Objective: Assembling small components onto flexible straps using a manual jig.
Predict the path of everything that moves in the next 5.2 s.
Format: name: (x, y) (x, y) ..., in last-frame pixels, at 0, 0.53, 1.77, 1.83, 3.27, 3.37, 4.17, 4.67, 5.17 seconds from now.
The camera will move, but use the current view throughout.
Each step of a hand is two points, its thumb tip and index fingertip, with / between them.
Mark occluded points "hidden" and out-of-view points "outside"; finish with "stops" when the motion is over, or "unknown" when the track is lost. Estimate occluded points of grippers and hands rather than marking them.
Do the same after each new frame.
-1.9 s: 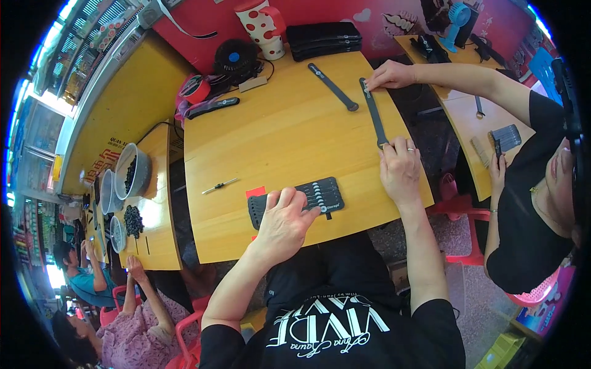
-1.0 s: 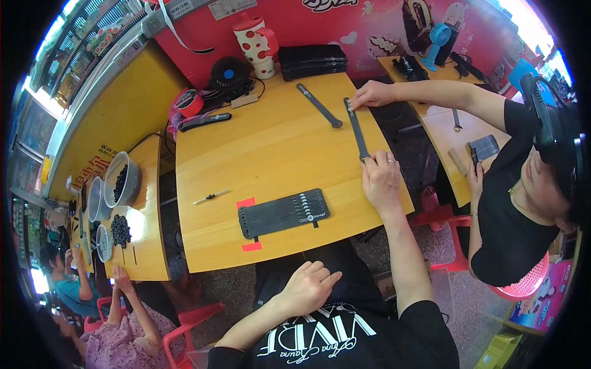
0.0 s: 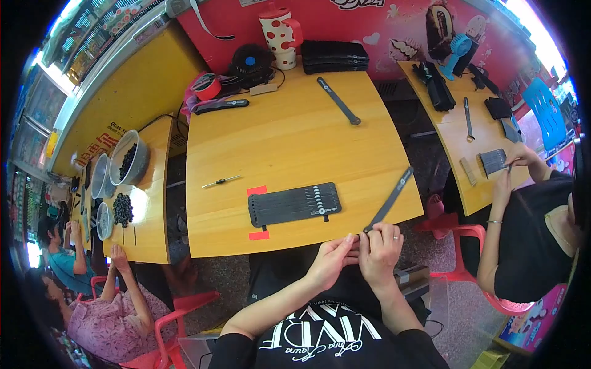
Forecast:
black strap with white logo: (390, 200) (360, 251) (298, 222) stops
left hand: (351, 236)/(364, 238) (324, 268)/(331, 263) (260, 232)/(260, 227) stops
right hand: (363, 235)/(369, 236) (382, 238)/(391, 212) (345, 216)/(344, 210) (345, 216)/(344, 211) (346, 217)/(345, 215) stops

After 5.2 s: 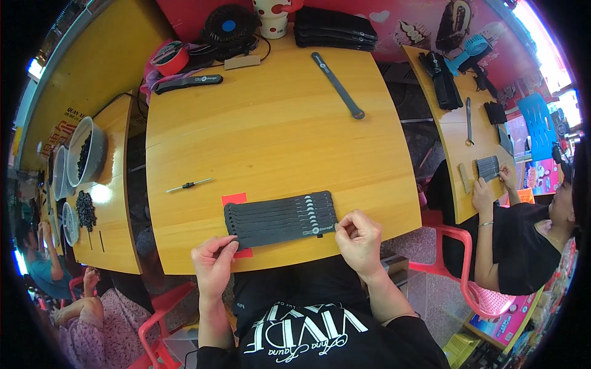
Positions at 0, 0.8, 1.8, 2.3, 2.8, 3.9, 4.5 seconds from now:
left hand: (235, 244)/(236, 238) (234, 245)/(234, 239) (238, 241)/(237, 241) (239, 240)/(237, 242) (239, 239)/(237, 243) (243, 248)/(234, 232) (270, 279)/(240, 233)
right hand: (339, 224)/(343, 229) (336, 224)/(341, 229) (345, 223)/(350, 226) (345, 223)/(351, 226) (346, 223)/(350, 226) (346, 221)/(353, 225) (333, 243)/(343, 220)

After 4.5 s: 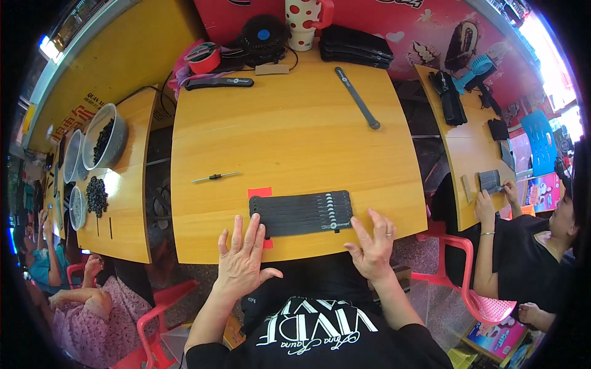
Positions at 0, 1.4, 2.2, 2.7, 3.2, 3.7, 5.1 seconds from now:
black strap with white logo: (357, 97) (370, 225) (311, 241) (306, 237) stops
left hand: (284, 273)/(260, 227) (346, 264)/(357, 254) (267, 247)/(268, 246) (259, 241)/(260, 238) stops
right hand: (347, 240)/(357, 219) (339, 281)/(347, 279) (356, 236)/(353, 231) (356, 231)/(353, 226) (352, 232)/(358, 229) stops

